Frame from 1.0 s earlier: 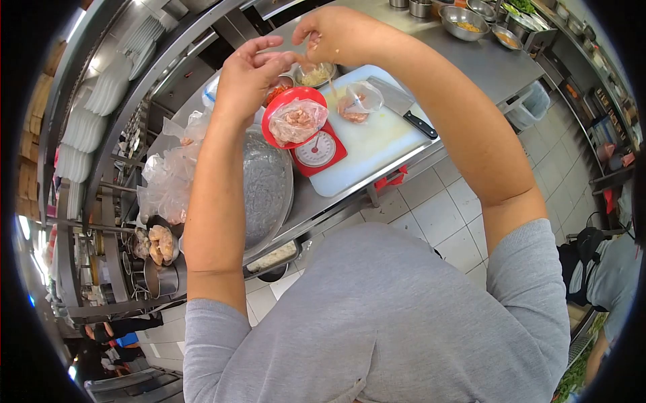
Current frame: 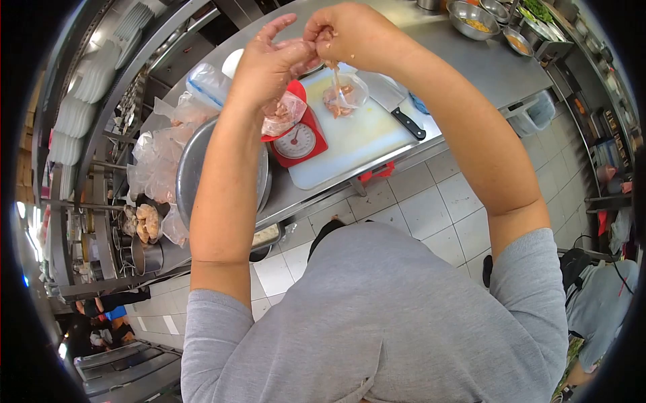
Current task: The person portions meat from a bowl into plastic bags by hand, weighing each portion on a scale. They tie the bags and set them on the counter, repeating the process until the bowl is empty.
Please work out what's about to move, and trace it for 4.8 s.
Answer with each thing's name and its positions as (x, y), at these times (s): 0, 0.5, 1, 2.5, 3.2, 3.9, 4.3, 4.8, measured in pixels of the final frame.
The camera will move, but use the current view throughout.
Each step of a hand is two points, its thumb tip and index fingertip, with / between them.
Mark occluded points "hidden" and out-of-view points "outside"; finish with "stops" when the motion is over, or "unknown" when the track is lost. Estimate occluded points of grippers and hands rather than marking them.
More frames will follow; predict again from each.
clear plastic bag of meat: (283, 114) (283, 114) (285, 113) (269, 115) (269, 115) (261, 107) (262, 95) (254, 113)
clear plastic bag of meat: (345, 95) (345, 95) (345, 95) (353, 84) (339, 94) (338, 136) (229, 195) (139, 275)
thin strip of raw meat: (335, 77) (290, 29) (332, 47) hidden hidden hidden hidden hidden
left hand: (309, 44)/(291, 21) (229, 40)/(232, 22) (257, 102)/(253, 90) (335, 81)/(324, 74) (314, 80)/(307, 72) (329, 143)/(324, 131) (213, 210)/(207, 199) (129, 277)/(125, 270)
right hand: (316, 47)/(315, 43) outside (319, 10)/(321, 4) (353, 76)/(353, 73) (360, 67)/(359, 65) (265, 75)/(267, 75) (250, 49)/(250, 49) (276, 117)/(262, 89)

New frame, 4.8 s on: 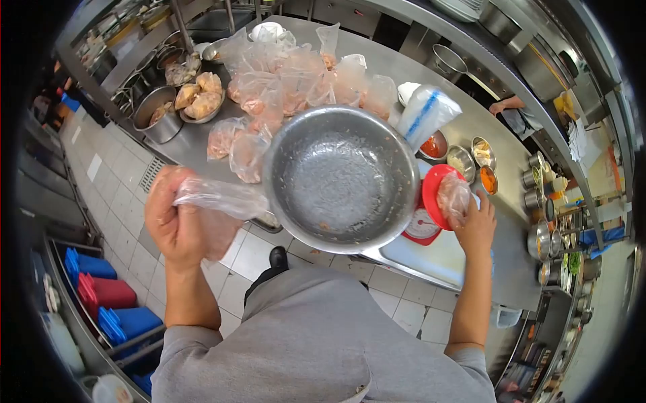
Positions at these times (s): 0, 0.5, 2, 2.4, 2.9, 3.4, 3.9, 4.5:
clear plastic bag of meat: (454, 199) (474, 193) (477, 257) (486, 256) (499, 257) (254, 104) (211, 94) hidden
clear plastic bag of meat: (219, 212) (215, 129) (475, 205) (473, 208) (468, 194) (169, 159) (193, 124) (211, 130)
left hand: (190, 190)/(195, 176) (185, 114)/(192, 106) (484, 183)/(491, 162) (485, 200)/(497, 185) (480, 158)/(482, 152) (162, 134)/(168, 132) (182, 129)/(183, 114) (279, 188)/(281, 174)
right hand: (455, 216)/(473, 193) (507, 177)/(507, 170) (498, 238)/(496, 243) (509, 234)/(507, 239) (527, 204)/(532, 218) (261, 23)/(291, 37) (206, 107)/(213, 86) (371, 327)/(390, 324)

